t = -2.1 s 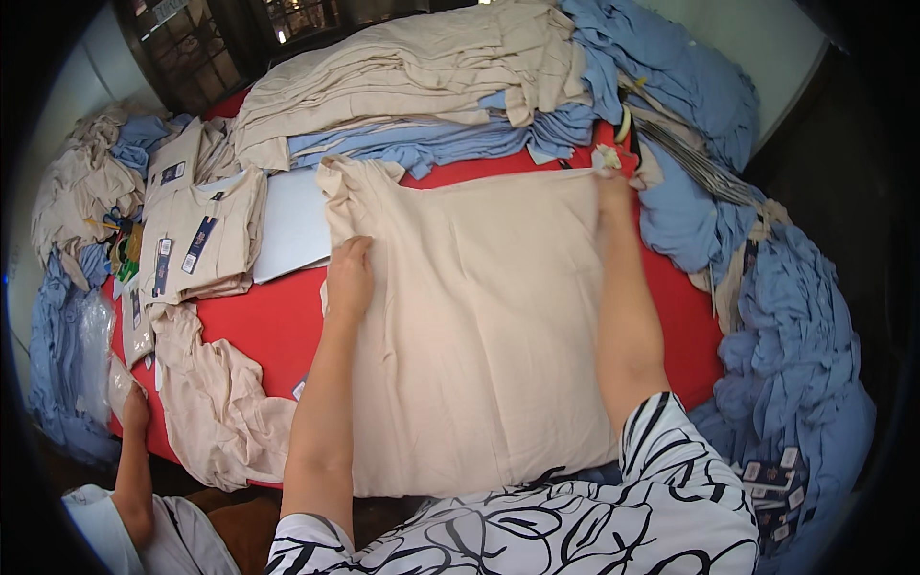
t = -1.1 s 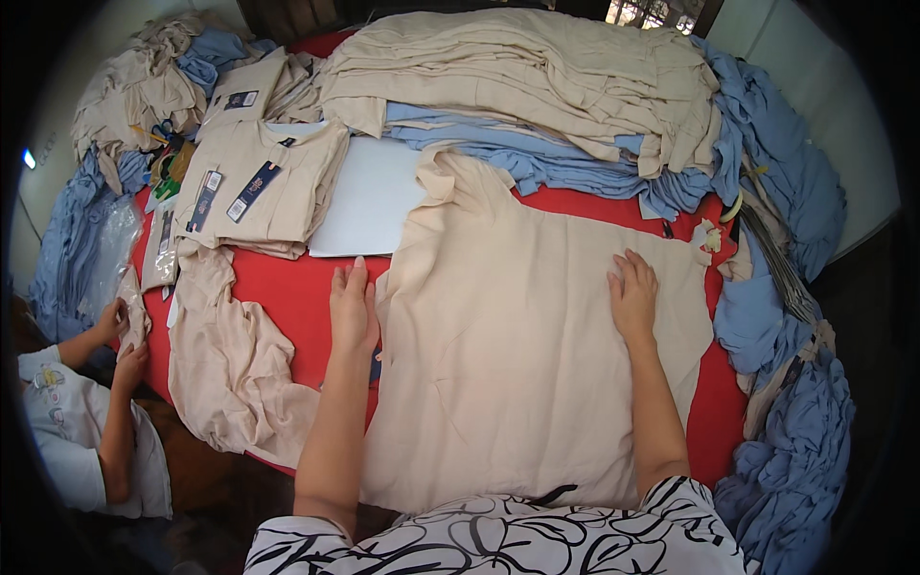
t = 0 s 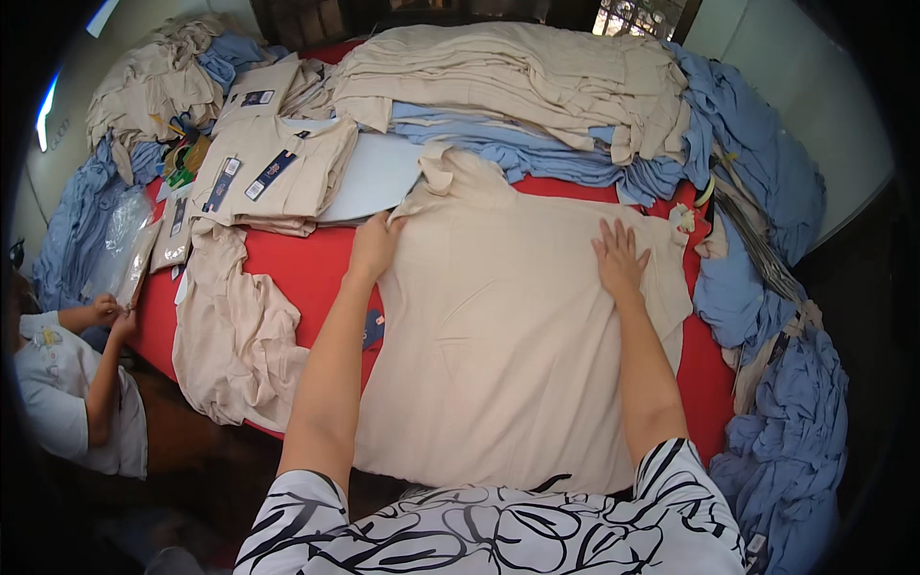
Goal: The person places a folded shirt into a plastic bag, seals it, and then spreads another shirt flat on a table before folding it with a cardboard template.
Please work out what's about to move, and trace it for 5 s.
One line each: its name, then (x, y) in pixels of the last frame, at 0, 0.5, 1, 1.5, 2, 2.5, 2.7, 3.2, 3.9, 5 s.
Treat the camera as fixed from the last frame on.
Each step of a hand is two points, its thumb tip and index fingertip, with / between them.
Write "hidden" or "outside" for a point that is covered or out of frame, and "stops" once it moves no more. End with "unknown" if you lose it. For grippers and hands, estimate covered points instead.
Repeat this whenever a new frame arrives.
beige shirt with hang tag: (510, 338) (518, 347) (528, 358) (526, 347) (534, 343) (534, 343) (534, 343) (507, 350) (553, 368) (505, 388)
cardboard template sheet: hidden hidden hidden hidden hidden (747, 241) (733, 230) (678, 207) (414, 354) (352, 339)
left hand: (408, 223)/(394, 223) (355, 279)/(337, 274) (363, 433)/(361, 405) (359, 425)/(352, 413) (382, 389)/(377, 358) (424, 289)/(414, 254) (420, 289)/(404, 253) (351, 384)/(338, 377) (333, 397)/(330, 376) (435, 380)/(408, 341)
right hand: (589, 248)/(600, 224) (650, 426)/(671, 422) (688, 461)/(688, 459) (656, 440)/(675, 425) (652, 339)/(666, 320) (768, 254)/(775, 255) (751, 256)/(760, 255) (753, 268)/(741, 255) (496, 293)/(474, 284) (418, 311)/(407, 288)

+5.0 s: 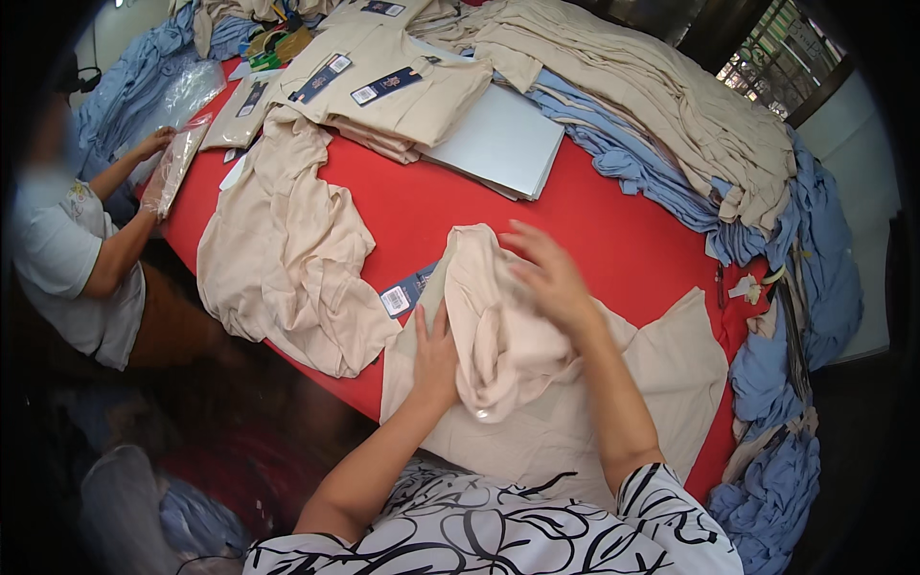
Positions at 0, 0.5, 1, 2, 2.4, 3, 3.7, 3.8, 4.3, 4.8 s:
beige shirt with hang tag: (539, 381) (548, 380) (547, 392) (559, 349) (547, 387) (544, 379) (546, 385) (546, 386) (551, 376) (553, 383)
cardboard template sheet: (433, 292) (429, 315) (426, 341) stops
left hand: (490, 355)/(476, 308) (452, 341)/(462, 304) (452, 342)/(453, 329) (454, 352)/(456, 337) (457, 359)/(456, 336) (461, 359)/(456, 328) (462, 359)/(459, 322) (463, 360)/(459, 323) (513, 367)/(523, 352) (613, 360)/(613, 337)
right hand: (510, 283)/(502, 255) (506, 298)/(491, 272) (723, 411)/(729, 403) (525, 425)/(530, 404) (592, 495)/(580, 483) (642, 429)/(650, 414) (496, 482)/(499, 478) (476, 494)/(477, 490) (633, 378)/(644, 380) (597, 389)/(609, 375)

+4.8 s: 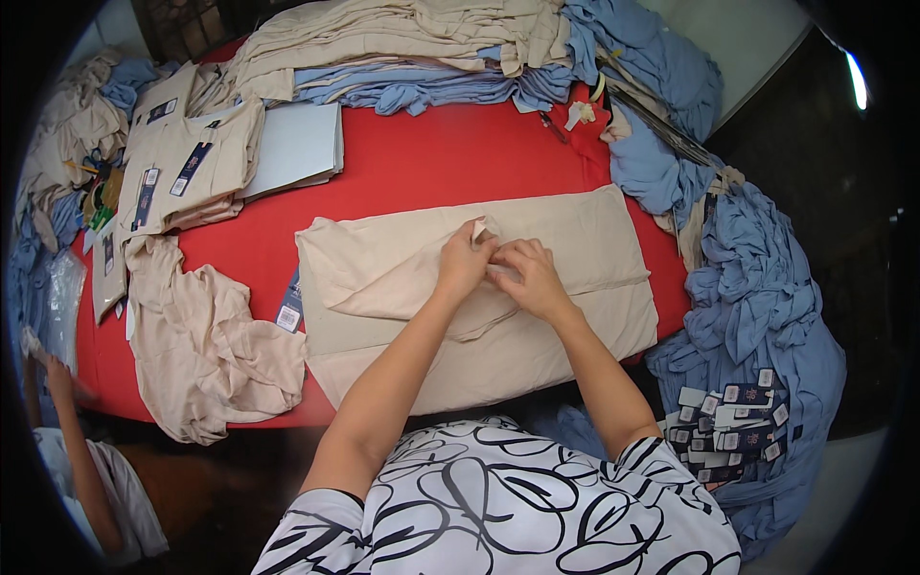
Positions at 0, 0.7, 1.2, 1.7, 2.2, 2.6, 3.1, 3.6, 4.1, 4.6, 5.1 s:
left hand: (493, 240)/(483, 224) (466, 239)/(462, 225) (471, 243)/(463, 227) (482, 224)/(480, 231) (483, 229)/(473, 234) (424, 260)/(413, 250) (414, 271)/(415, 259) (413, 272)/(411, 265) (414, 276)/(411, 269) (407, 280)/(405, 274) (412, 268)/(414, 262)
right hand: (499, 272)/(501, 254) (511, 237)/(499, 234) (509, 227)/(497, 224) (501, 232)/(497, 222) (510, 219)/(512, 215) (495, 231)/(488, 227) (436, 253)/(429, 246) (524, 207)/(516, 195) (517, 239)/(516, 226) (531, 241)/(519, 232) (540, 225)/(530, 223)

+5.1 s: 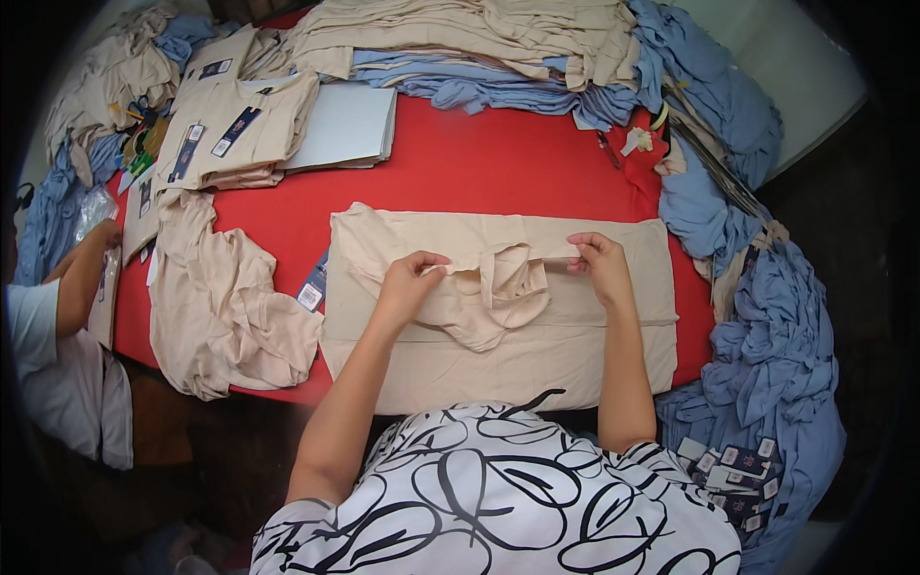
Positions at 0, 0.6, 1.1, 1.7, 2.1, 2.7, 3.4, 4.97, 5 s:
beige shirt with hang tag: (500, 308) (491, 311) (484, 315) (483, 313) (484, 314) (514, 314) (518, 288) (500, 308) (499, 309)
red-handled thread snips: (608, 149) (608, 149) (608, 149) (608, 149) (608, 149) (608, 149) (608, 149) (530, 319) (529, 319)
left hand: (440, 271)/(443, 264) (450, 274)/(450, 262) (450, 271)/(449, 260) (448, 267)/(446, 263) (450, 268)/(448, 267) (479, 268)/(490, 280) (493, 287)/(489, 283) (502, 277)/(500, 271) (502, 277)/(499, 270)
right hand: (576, 249)/(567, 245) (483, 266)/(481, 263) (463, 264)/(461, 262) (459, 259)/(457, 264) (463, 257)/(463, 264) (493, 264)/(496, 261) (569, 168)/(569, 165) (519, 296)/(509, 316) (519, 295)/(509, 316)

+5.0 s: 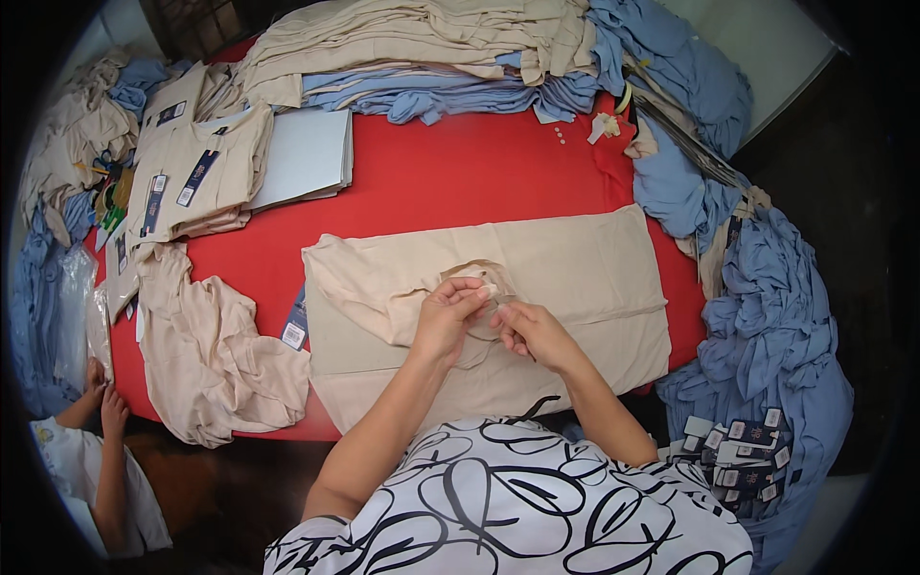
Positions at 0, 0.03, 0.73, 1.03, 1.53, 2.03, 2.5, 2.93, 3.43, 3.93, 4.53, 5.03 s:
red-handled thread snips: (515, 329) (514, 329) (512, 325) (513, 325) (508, 317) (514, 302) (514, 278) (510, 313) (513, 315) (512, 318) (512, 313) (509, 311)
right hand: (501, 307)/(494, 328) (501, 306)/(493, 328) (504, 302)/(496, 327) (505, 300)/(496, 325) (500, 299)/(494, 321) (505, 294)/(503, 303) (500, 280)/(498, 273) (507, 288)/(483, 302) (510, 288)/(484, 305) (503, 290)/(486, 306) stops

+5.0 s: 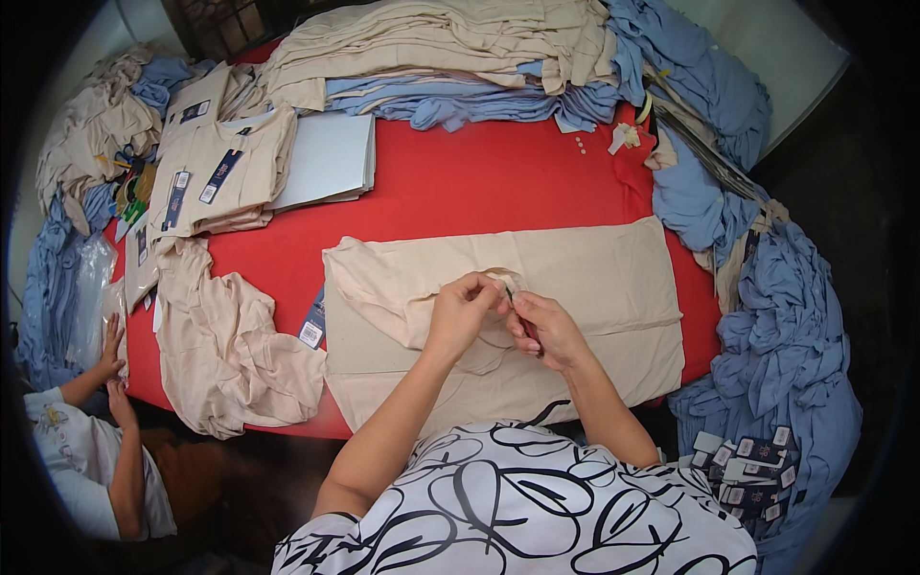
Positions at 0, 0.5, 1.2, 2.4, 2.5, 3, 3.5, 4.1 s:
red-handled thread snips: (523, 319) (519, 320) (530, 290) (530, 295) (530, 295) (585, 156) stops
left hand: (497, 284)/(501, 292) (492, 280)/(499, 289) (502, 287)/(505, 296) (506, 300)/(506, 302) (507, 301)/(507, 302) (492, 300)/(493, 303) (471, 302)/(476, 300) (422, 299)/(418, 287)
right hand: (518, 294)/(504, 312) (516, 297)/(505, 314) (537, 303)/(539, 286) (538, 308)/(536, 296) (538, 309)/(535, 297) (578, 169)/(585, 149) (500, 288)/(499, 284) (493, 295)/(491, 292)

